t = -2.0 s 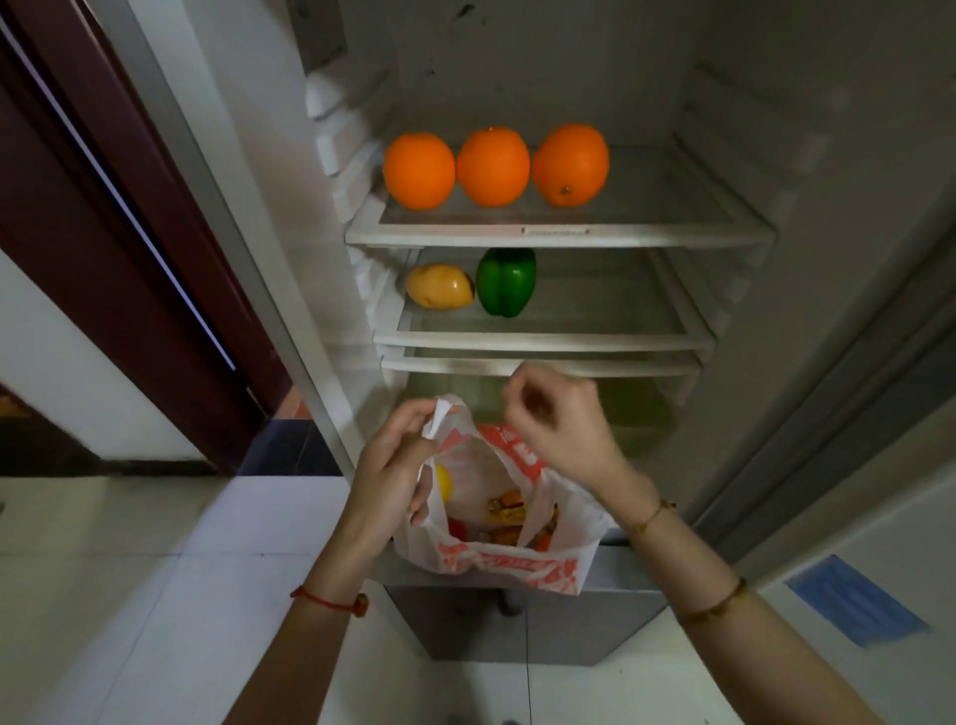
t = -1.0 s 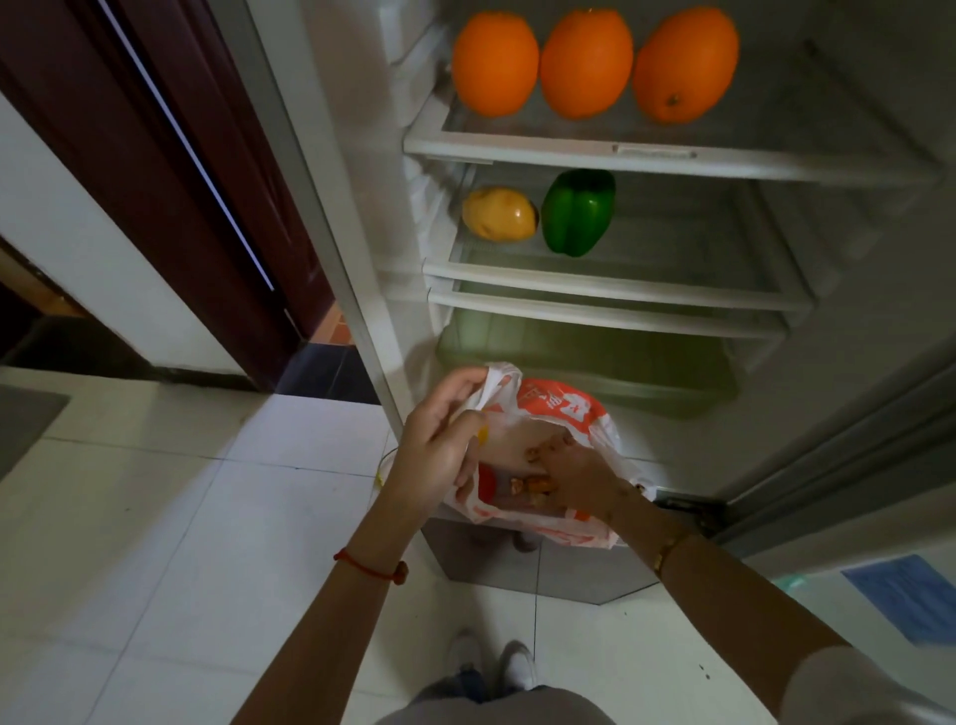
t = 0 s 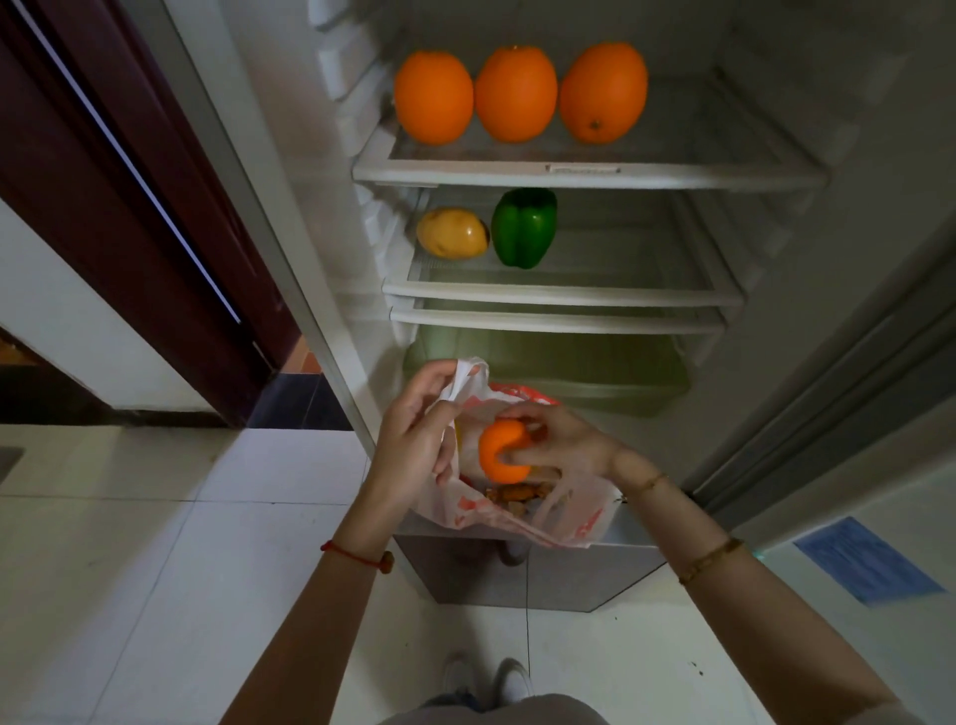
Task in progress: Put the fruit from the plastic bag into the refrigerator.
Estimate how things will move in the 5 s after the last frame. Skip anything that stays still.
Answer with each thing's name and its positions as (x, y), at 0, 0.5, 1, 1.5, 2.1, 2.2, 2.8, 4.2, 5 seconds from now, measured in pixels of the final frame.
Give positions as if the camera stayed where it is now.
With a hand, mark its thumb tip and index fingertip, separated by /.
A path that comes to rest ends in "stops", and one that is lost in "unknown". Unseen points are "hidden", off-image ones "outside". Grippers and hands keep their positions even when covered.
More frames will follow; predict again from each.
white plastic bag with red print: (515, 471) (526, 464) (529, 461) (520, 457) (499, 457) (496, 456) (488, 444) (526, 455) (523, 452)
small orange: (506, 450) (669, 170) (716, 92) (691, 91) stops
yellow pear: hidden hidden hidden hidden (438, 439) (436, 438) (440, 429) (776, 88) (758, 104)
orange-gold wrapped candy: (515, 493) (536, 492) (542, 487) (534, 487) (514, 491) (511, 490) hidden hidden hidden
left hand: (453, 399)/(473, 370) (475, 374)/(492, 348) (480, 362)/(500, 329) (456, 365)/(474, 337) (413, 399)/(424, 372) (412, 398)/(419, 377) (399, 392)/(417, 369) (497, 342)/(517, 312) (472, 351)/(492, 322)
right hand: (505, 459)/(495, 418) (645, 193)/(688, 133) (669, 114)/(747, 69) (686, 137)/(712, 130) (439, 456)/(449, 424) (420, 443)/(438, 409) (426, 444)/(440, 413) (744, 97)/(851, 78) (579, 270)/(571, 276)

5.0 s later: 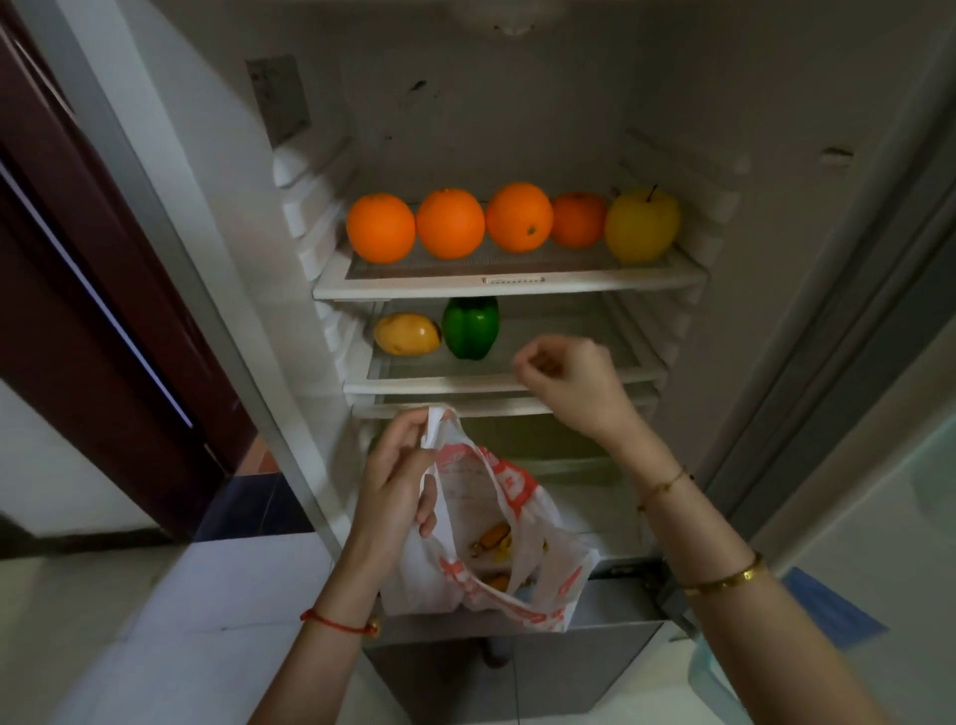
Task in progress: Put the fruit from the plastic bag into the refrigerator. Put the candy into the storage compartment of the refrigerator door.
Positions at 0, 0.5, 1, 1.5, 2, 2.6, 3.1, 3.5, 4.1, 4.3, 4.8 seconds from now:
white plastic bag with red print: (485, 538) (473, 549) (460, 546) (456, 550) (478, 541) (477, 531) (480, 530) (481, 542) (482, 561) (483, 559) (489, 544)
red bell pepper: hidden (434, 585) (424, 586) (446, 510) (530, 373) (545, 330) (529, 321) stops
left hand: (429, 444)/(445, 415) (394, 505)/(405, 468) (363, 522)/(384, 488) (378, 487)/(387, 454) (411, 453)/(424, 422) (425, 436)/(436, 409) (426, 441)/(438, 411) (417, 474)/(434, 440) (409, 531)/(426, 497) (419, 538)/(437, 499) (436, 511)/(449, 472)
right hand: (518, 362)/(512, 368) (440, 577)/(442, 525) (421, 598)/(418, 554) (448, 547)/(452, 484) (507, 405)/(545, 346) (516, 347)/(569, 305) (499, 337)/(548, 301) (510, 422)/(500, 430) (495, 562)/(486, 545) (485, 527)/(491, 537) (505, 542)/(498, 533)

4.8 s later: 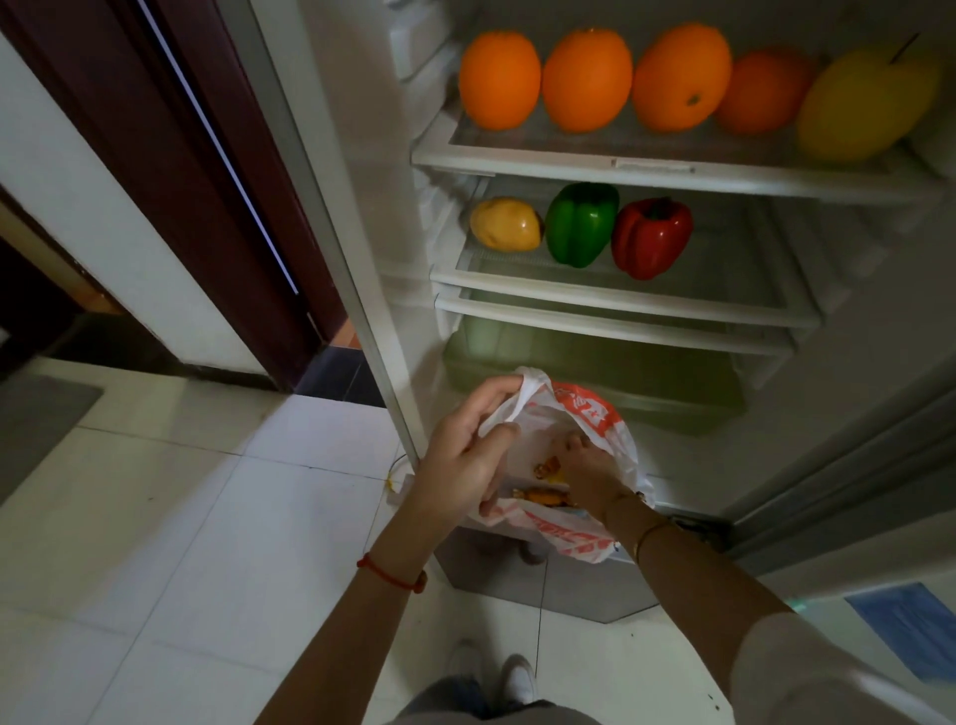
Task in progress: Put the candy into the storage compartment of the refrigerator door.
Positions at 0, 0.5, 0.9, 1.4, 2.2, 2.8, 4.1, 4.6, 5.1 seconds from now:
white plastic bag with red print: (556, 466) (603, 488) (594, 535) (571, 560) (601, 564) (597, 553) (568, 500) (580, 536) (595, 557)
gold-wrapped candy: (550, 468) (581, 454) (635, 502) (816, 616) (806, 692) outside stops
blue and gold wrapped candy: (582, 551) (619, 575) hidden hidden hidden hidden (596, 498) (784, 607) (882, 713)
orange-gold wrapped candy: (545, 496) (575, 525) (580, 582) hidden hidden hidden hidden (628, 522) (646, 546)
left hand: (506, 420)/(527, 384) (571, 426)/(609, 387) (603, 476)/(660, 448) (592, 523)/(630, 493) (633, 526)/(656, 482) (583, 508)/(609, 461) (539, 450)/(572, 421) (603, 480)/(651, 459) (639, 513)/(683, 478)
right hand: (566, 465)/(561, 455) (570, 468)/(581, 455) (623, 495)/(633, 484) (787, 616)/(809, 615) (782, 668)/(811, 704) (572, 533)/(569, 518) (587, 483)/(596, 473) (762, 565)/(759, 558) (852, 716)/(866, 702)

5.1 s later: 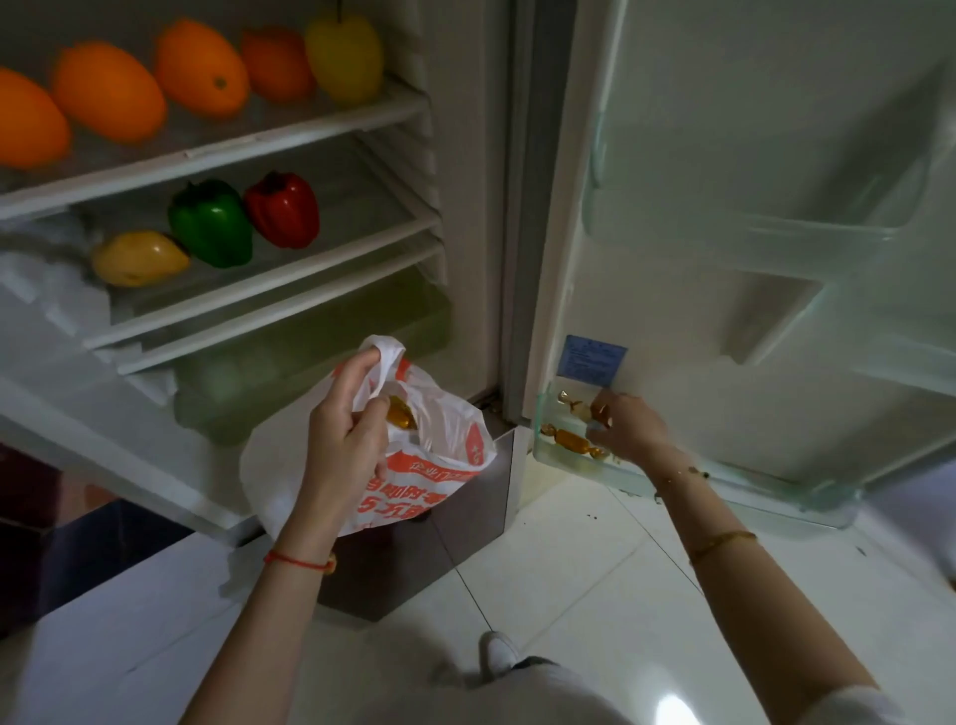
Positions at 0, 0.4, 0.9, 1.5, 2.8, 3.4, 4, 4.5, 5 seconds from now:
white plastic bag with red print: (373, 448) (376, 448) (353, 437) (343, 417) (353, 433) (378, 447) (369, 440) (354, 413) (355, 404)
blue and gold wrapped candy: (583, 408) (576, 420) (568, 435) (568, 435) (568, 435) (568, 435) (568, 435) (568, 435) hidden
orange-gold wrapped candy: (400, 414) (401, 414) (383, 407) (393, 406) (442, 389) (582, 429) stops
yellow-wrapped candy: hidden hidden hidden hidden (376, 399) (413, 413) (410, 403) (404, 396) (400, 392)
left hand: (382, 396)/(391, 352) (382, 395)/(390, 354) (345, 385)/(350, 344) (328, 367)/(330, 329) (328, 403)/(336, 357) (383, 397)/(392, 349) (367, 387)/(373, 346) (348, 369)/(352, 325) (343, 366)/(348, 327)
right hand: (591, 428)/(594, 416) (596, 437)/(601, 421) (415, 433)/(394, 431) (367, 393)/(371, 391) (436, 394)/(447, 392) (586, 425)/(590, 427) (439, 403)/(434, 410) (397, 418)/(406, 393) (397, 404)/(406, 388)

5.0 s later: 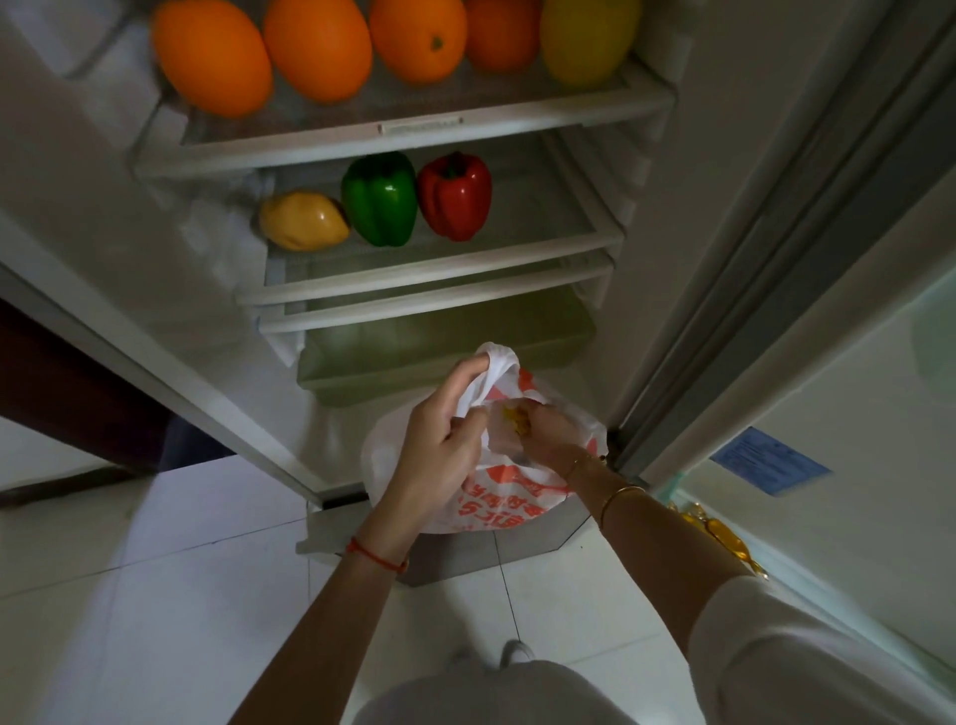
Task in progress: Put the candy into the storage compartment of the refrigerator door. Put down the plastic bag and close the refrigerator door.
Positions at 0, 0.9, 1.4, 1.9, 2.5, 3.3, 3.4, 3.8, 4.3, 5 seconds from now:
white plastic bag with red print: (481, 451) (532, 443) (548, 490) (551, 535) (573, 540) (515, 575) (515, 572) (506, 569) (413, 611) (274, 604)
yellow-wrapped candy: (515, 419) (696, 490) (749, 524) (724, 520) (780, 535) (732, 546) (734, 549) (740, 562) (740, 562) hidden
left hand: (479, 404)/(496, 360) (551, 489)/(587, 439) (605, 570)/(654, 523) (607, 680)/(672, 667) (644, 698)/(687, 651) (624, 689)/(657, 635) (610, 694)/(643, 640) (466, 697)/(470, 628) (193, 724)/outside (170, 591)/(184, 582)
right hand: (507, 427)/(518, 409) (697, 504)/(699, 481) (750, 546)/(763, 563) (749, 558)/(750, 539) (792, 540)/(789, 541) (757, 560)/(757, 557) (754, 553)/(749, 561) (593, 590)/(586, 586) (371, 620)/(371, 611) (250, 572)/(253, 554)

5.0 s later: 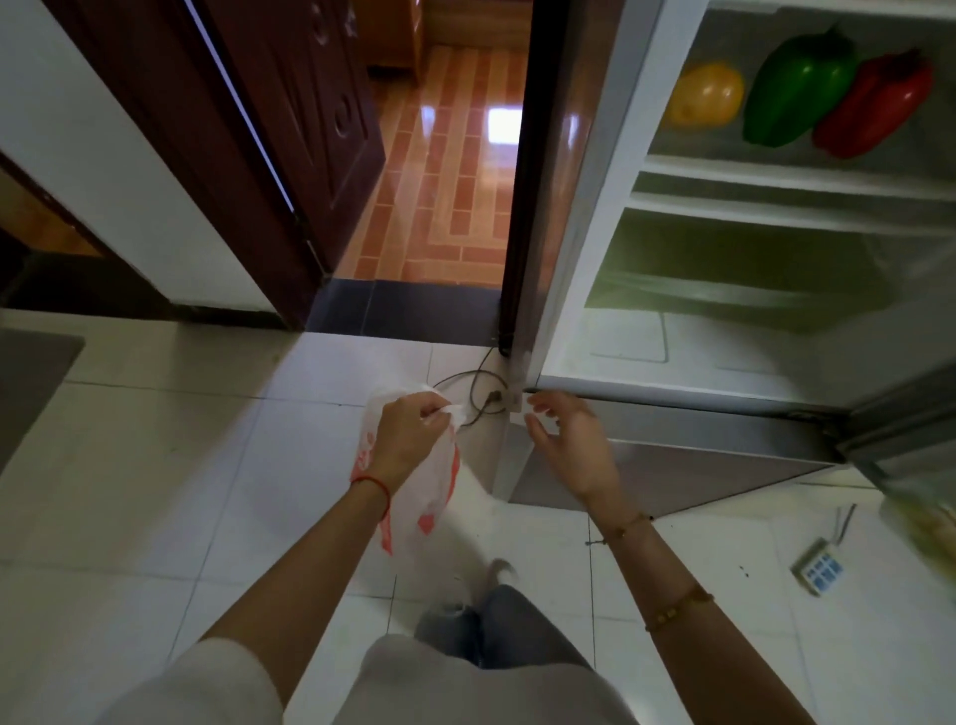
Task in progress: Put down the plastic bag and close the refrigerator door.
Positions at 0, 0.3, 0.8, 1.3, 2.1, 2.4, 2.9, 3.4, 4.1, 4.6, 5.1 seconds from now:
white plastic bag with red print: (411, 471) (410, 430) (470, 433) (452, 446) stops
left hand: (446, 412)/(451, 410) (455, 403)/(461, 403) (468, 414)/(471, 407) (504, 385)/(502, 359) (857, 604)/(871, 558) outside outside unknown
right hand: (530, 418)/(531, 405) (526, 412)/(529, 399) (541, 422)/(546, 410) (624, 395)/(632, 371) outside outside unknown

